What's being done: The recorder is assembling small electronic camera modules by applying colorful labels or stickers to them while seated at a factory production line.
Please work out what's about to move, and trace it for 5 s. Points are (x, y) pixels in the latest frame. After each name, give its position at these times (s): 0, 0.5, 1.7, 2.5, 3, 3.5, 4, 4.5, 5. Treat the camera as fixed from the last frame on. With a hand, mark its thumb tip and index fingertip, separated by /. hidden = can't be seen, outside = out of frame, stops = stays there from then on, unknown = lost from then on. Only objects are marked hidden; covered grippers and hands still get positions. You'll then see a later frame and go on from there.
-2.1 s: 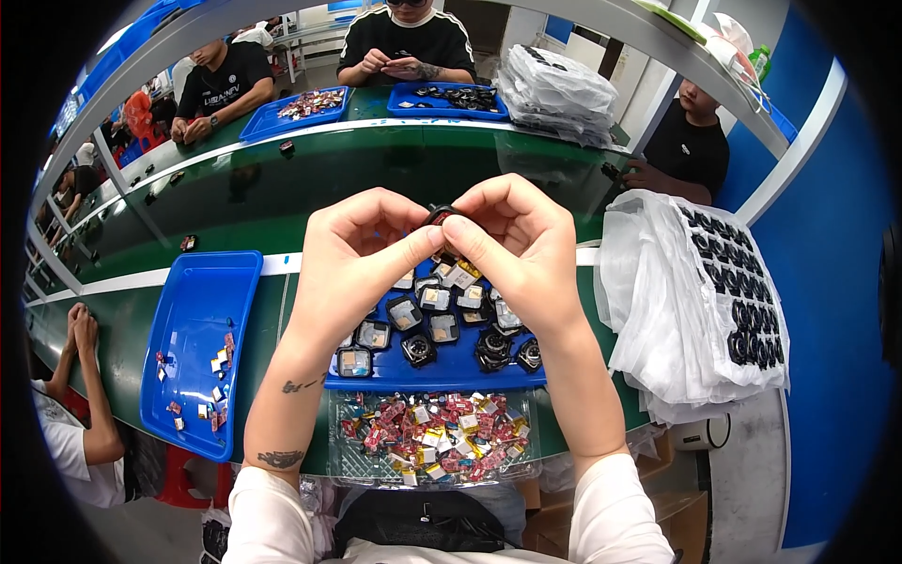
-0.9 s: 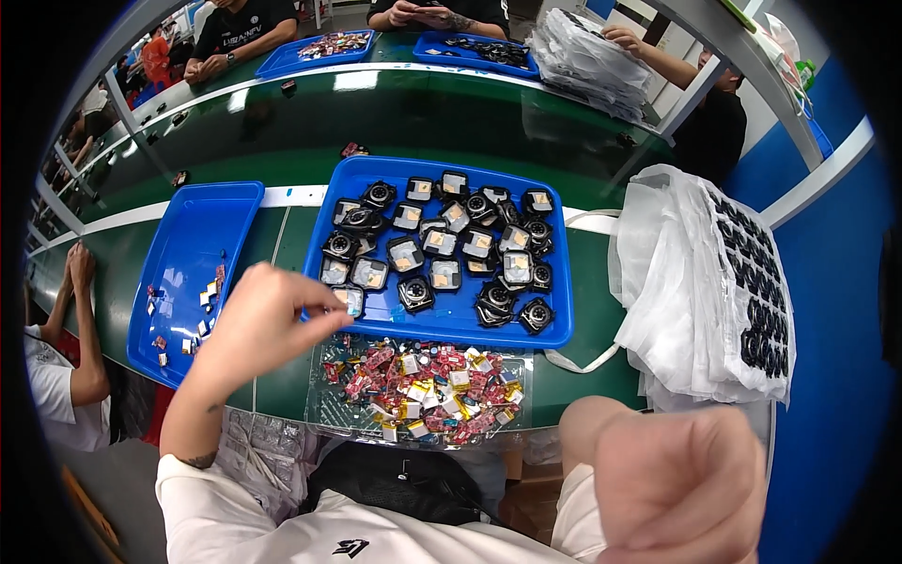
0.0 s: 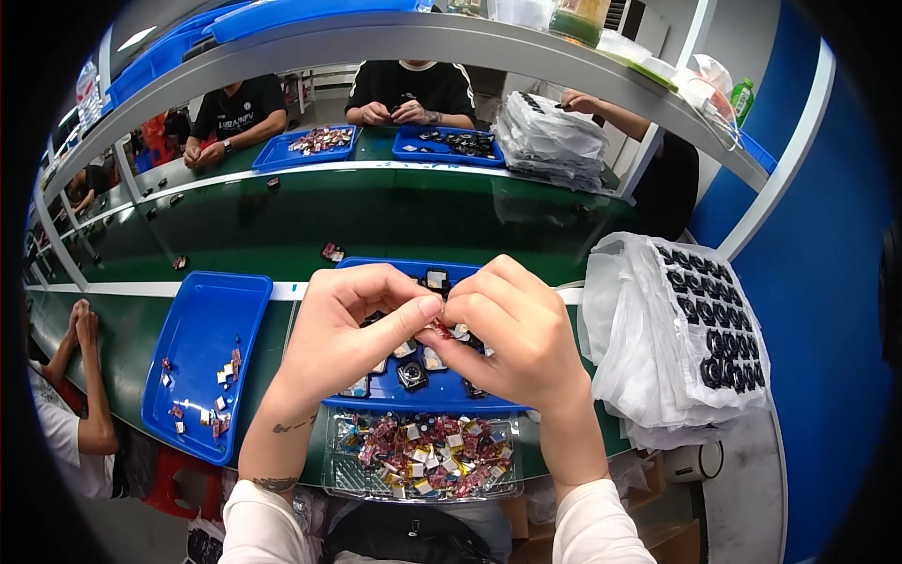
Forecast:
red circuit board with battery: (438, 324) (441, 297) (403, 283) (392, 282) (355, 240) (374, 270) (376, 265) stops
black square module housing: hidden hidden hidden hidden hidden (424, 277) (421, 261) stops
left hand: (429, 306)/(431, 299) (428, 297)/(427, 288) (437, 294)/(431, 287) (426, 295)/(418, 291) (383, 238)/(383, 234) (405, 272)/(400, 276) (403, 258)/(395, 265) (402, 255)/(396, 262) (404, 254)/(400, 259)
right hand: (431, 329)/(454, 316) (452, 302)/(463, 299) (451, 296)/(455, 294) (450, 277)/(446, 287) (404, 350)/(407, 327) (406, 295)/(402, 273) (415, 272)/(416, 240) stops

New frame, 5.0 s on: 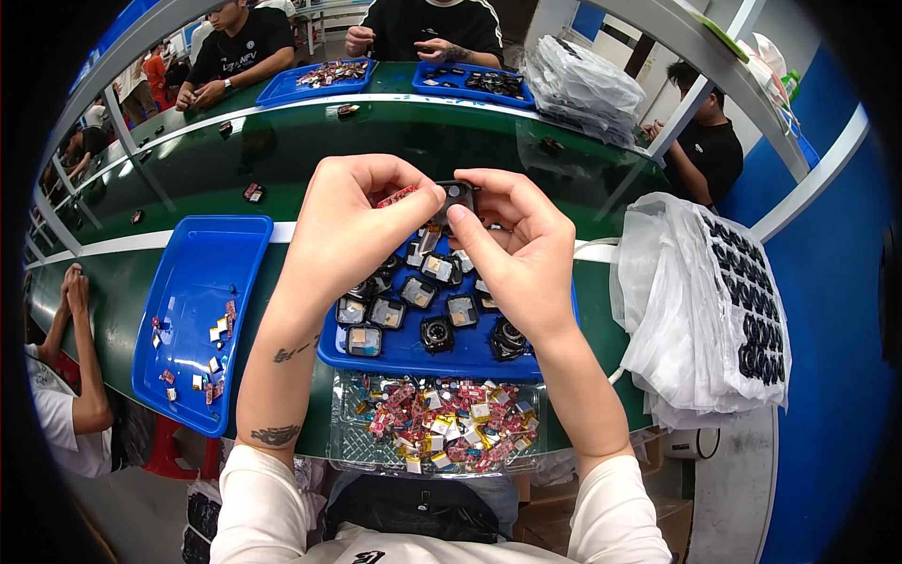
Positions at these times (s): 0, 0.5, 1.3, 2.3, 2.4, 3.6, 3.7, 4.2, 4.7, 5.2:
red circuit board with battery: (396, 197) (412, 203) (473, 207) (377, 160) (370, 169) (352, 188) stops
black square module housing: (454, 200) (467, 194) (499, 196) (384, 162) (374, 171) (357, 188) stops
red circuit board with battery: hidden hidden hidden hidden hidden (459, 272) (478, 256) (504, 235) (483, 222) (442, 224)
left hand: (437, 193)/(430, 199) (448, 192)/(441, 195) (463, 200)/(468, 215) (378, 160)/(366, 166) (367, 166)/(354, 171) (455, 278)/(446, 280) (474, 266)/(469, 231) (478, 255)/(482, 242) (443, 217)/(457, 194) (474, 233)/(473, 231)
right hand: (454, 213)/(456, 175) (466, 200)/(470, 176) (502, 192)/(501, 171) (530, 176)/(533, 153) (534, 174)/(536, 150) (484, 278)/(479, 254) (501, 264)/(505, 247) (516, 222)/(511, 219) (487, 233)/(496, 212) (525, 224)/(517, 225)

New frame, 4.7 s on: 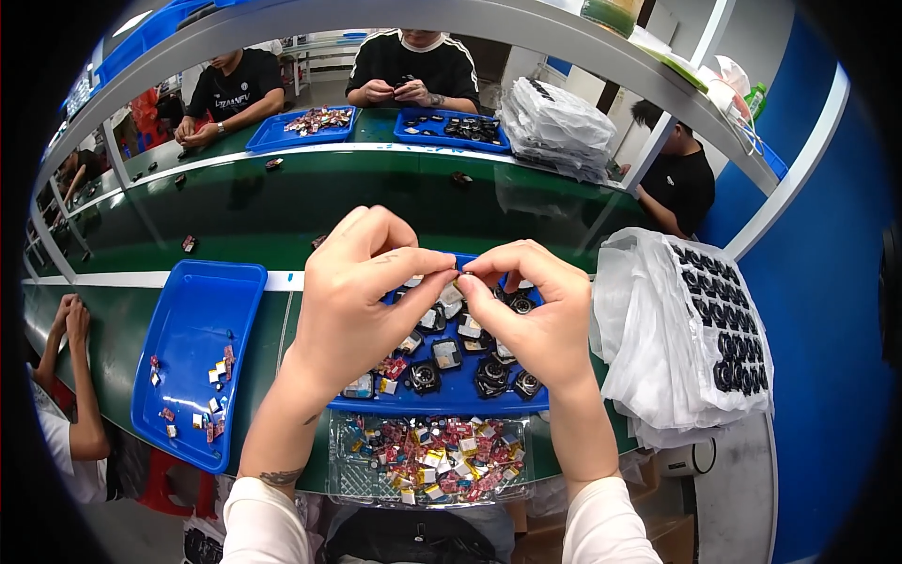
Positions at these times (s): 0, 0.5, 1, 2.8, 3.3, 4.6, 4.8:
red circuit board with battery: (461, 276) (425, 282) (420, 286) (400, 264) (399, 265) (457, 252) (427, 216)
black square module housing: (421, 376) (421, 376) (421, 376) (449, 257) (447, 259) (473, 257) (438, 223)
left hand: (426, 273)/(437, 254) (453, 288)/(452, 286) (450, 298)/(448, 299) (431, 253)/(426, 259) (430, 253)/(425, 259) (448, 255)/(436, 244) (418, 214)/(408, 214)
right hand: (464, 286)/(472, 267) (496, 278)/(490, 278) (480, 258)/(475, 271) (452, 261)/(460, 225) (450, 264)/(454, 235) (470, 262)/(471, 238) (480, 253)/(482, 222)

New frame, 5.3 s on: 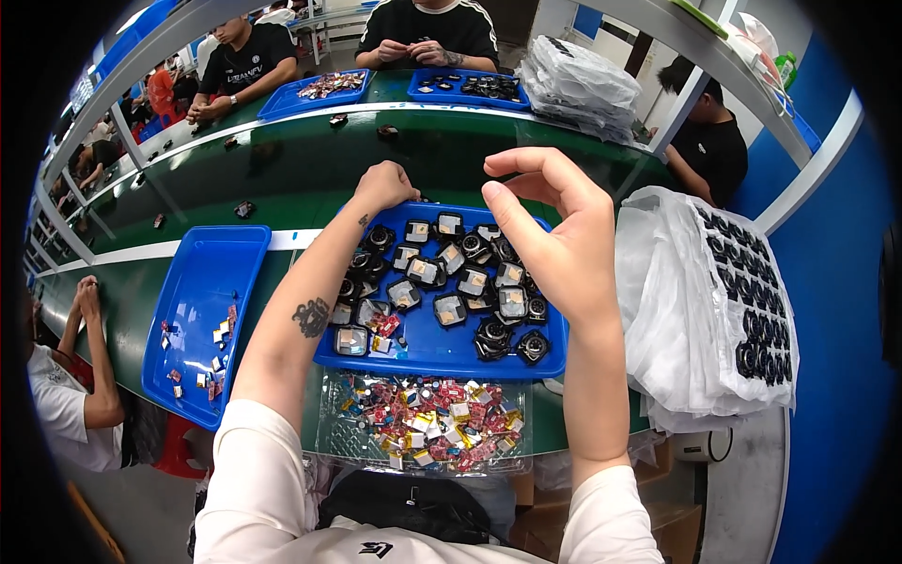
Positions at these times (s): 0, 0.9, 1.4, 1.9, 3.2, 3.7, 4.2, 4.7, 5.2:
red circuit board with battery: (362, 173) (275, 203) stops
black square module housing: (420, 199) (276, 203) stops
red circuit board with battery: hidden (393, 417) (436, 308) (442, 224) (402, 224) (401, 219) (396, 214) stops
left hand: (418, 196)/(405, 195) (389, 418)/(383, 410) (420, 301)/(412, 290) (430, 254)/(430, 199) (418, 232)/(399, 224) (418, 227)/(397, 213) (430, 226)/(425, 224) (416, 234)/(416, 231) (419, 239)/(426, 228)
right hand: (494, 189)/(497, 163) (434, 248)/(431, 222) (454, 309)/(453, 290) (471, 238)/(478, 232) (463, 235)/(457, 217) (449, 224)/(449, 210) (454, 219)/(459, 227) (428, 291)/(431, 267) (449, 328)/(468, 293)

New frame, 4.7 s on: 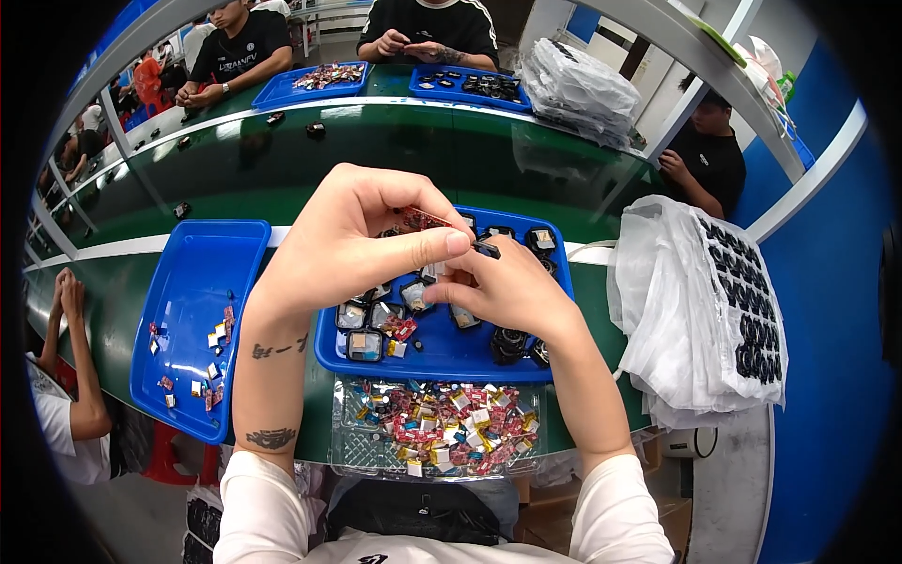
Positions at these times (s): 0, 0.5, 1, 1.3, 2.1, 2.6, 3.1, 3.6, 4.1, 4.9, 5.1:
red circuit board with battery: (427, 220) (421, 222) (418, 210) (418, 211) (429, 221) (465, 206) (482, 210) (494, 205) (454, 166) (425, 205) (425, 205)
black square module housing: (465, 316) (463, 311) (478, 241) (477, 232) (477, 234) (480, 218) (495, 212) (508, 207) (462, 173) (429, 205) (429, 205)
left hand: (461, 240)/(459, 237) (460, 246)/(465, 234) (463, 226)/(452, 228) (451, 218)/(440, 220) (451, 221)/(443, 220) (460, 211)/(453, 204) (471, 225)/(462, 225) (475, 219)/(472, 218) (439, 174)/(429, 174) (414, 337)/(417, 322) (390, 336)/(393, 319)
right hand: (445, 296)/(448, 271) (458, 332)/(478, 296) (447, 269)/(451, 257) (466, 227)/(457, 197) (464, 236)/(448, 201) (489, 213)/(474, 182) (499, 201)/(487, 174) (499, 206)/(488, 176) (542, 194)/(542, 201) (455, 394)/(454, 380) (448, 345)/(431, 333)

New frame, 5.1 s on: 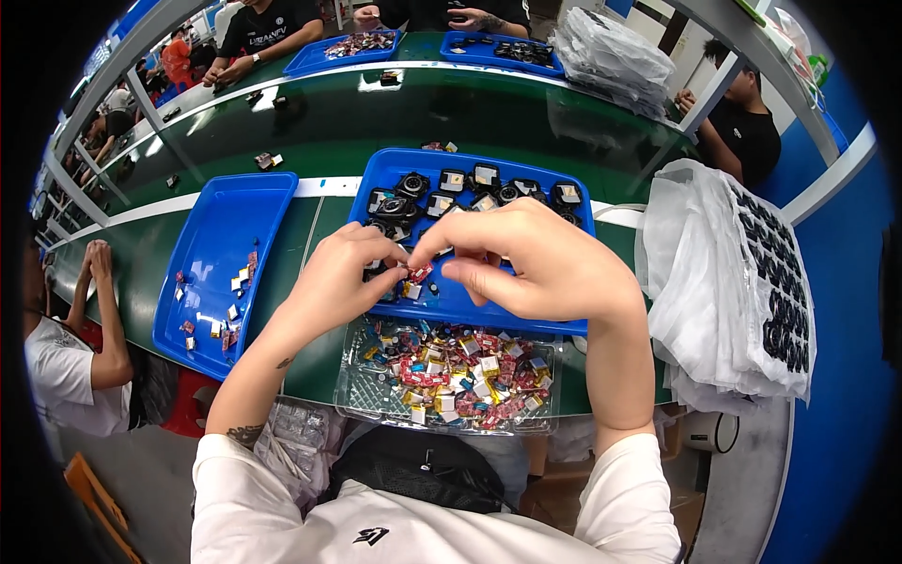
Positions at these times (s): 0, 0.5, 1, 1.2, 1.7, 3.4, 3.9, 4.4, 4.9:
red circuit board with battery: (414, 271) (455, 233) (505, 183) (510, 158) (468, 167) (432, 148) (411, 127) (407, 126) (430, 145)
black square module housing: (436, 245) (436, 245) (436, 245) (436, 245) (436, 245) (436, 245) (436, 245) (444, 235) (479, 161)
left hand: (404, 283)/(409, 265) (462, 235)/(461, 234) (487, 165)/(490, 175) (481, 151)/(480, 159) (478, 174)/(472, 164) (485, 161)/(478, 159) (451, 128)/(449, 138) (452, 132)/(445, 138) (462, 147)/(456, 145)
right hand: (450, 282)/(434, 269) (469, 250)/(455, 212) (521, 168)/(528, 169) (525, 150)/(529, 155) (513, 173)/(505, 151) (467, 251)/(470, 224) (446, 230)/(468, 232) (443, 235)/(463, 227) (481, 163)/(475, 135)

